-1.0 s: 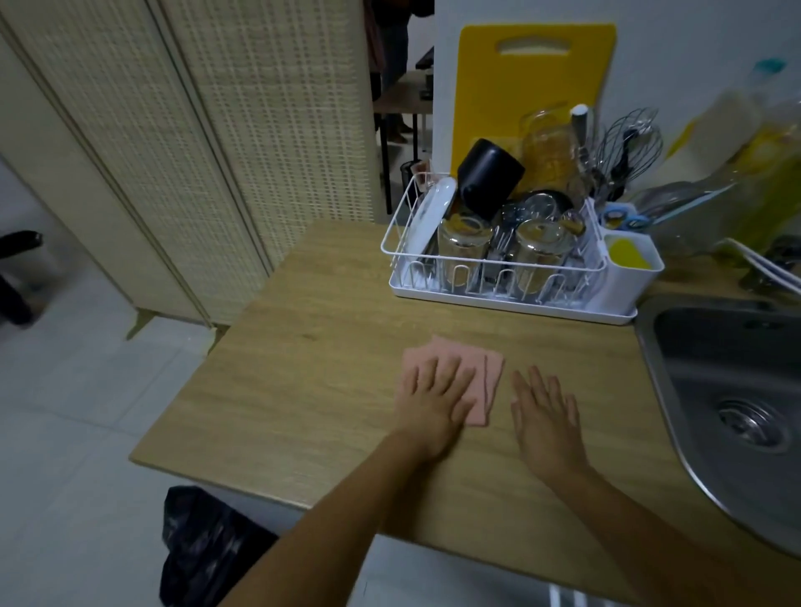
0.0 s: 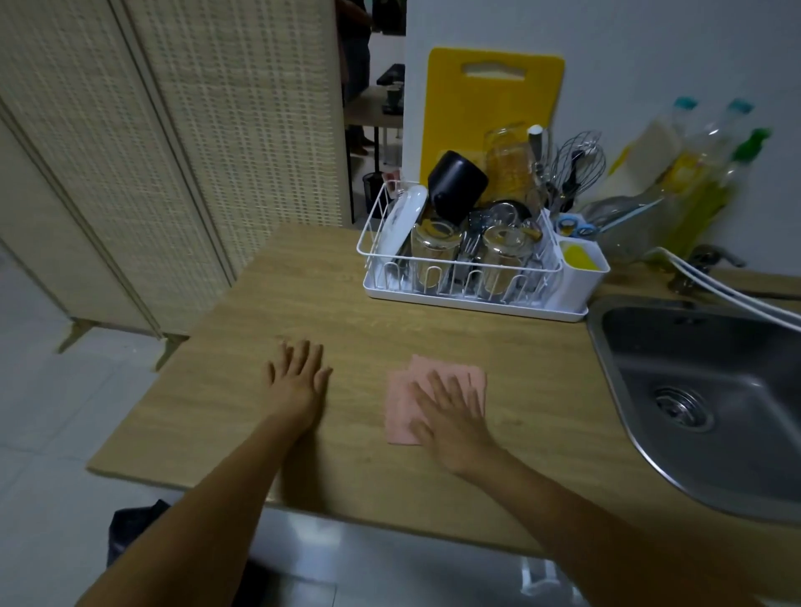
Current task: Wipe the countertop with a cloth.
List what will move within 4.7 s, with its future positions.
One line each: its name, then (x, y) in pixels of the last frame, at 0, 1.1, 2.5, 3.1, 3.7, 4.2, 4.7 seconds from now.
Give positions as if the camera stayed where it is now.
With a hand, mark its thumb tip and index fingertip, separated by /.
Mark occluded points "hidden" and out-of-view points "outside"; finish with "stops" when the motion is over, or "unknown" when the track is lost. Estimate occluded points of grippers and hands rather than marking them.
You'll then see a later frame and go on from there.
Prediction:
pink cleaning cloth: (434, 398) (427, 353) (555, 405) (567, 454) (471, 345) (425, 440) (528, 452)
left hand: (325, 365)/(316, 341) (320, 361)/(318, 338) (341, 386)/(325, 362) stops
right hand: (407, 410)/(414, 374) (397, 366)/(401, 336) (532, 399)/(537, 368) (567, 461)/(548, 412) (455, 344)/(444, 315) (422, 447)/(405, 414) (521, 459)/(512, 404)

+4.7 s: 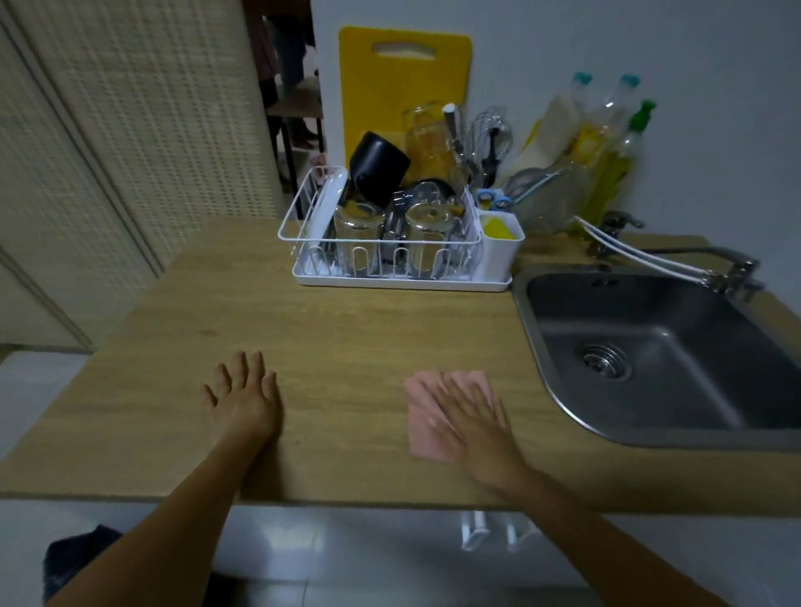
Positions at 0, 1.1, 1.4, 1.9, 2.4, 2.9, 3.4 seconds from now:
pink cleaning cloth: (447, 412) (469, 380) (486, 239) (462, 389) (455, 378) (645, 332) outside
left hand: (269, 373)/(254, 350) (442, 357)/(432, 352) (459, 208)/(451, 194) (436, 379)/(439, 368) (431, 349)/(426, 341) (616, 304)/(621, 303) outside
right hand: (436, 418)/(434, 371) (496, 340)/(501, 332) (537, 207)/(551, 192) (500, 392)/(506, 386) (485, 358)/(491, 352) (696, 327)/(699, 319) outside

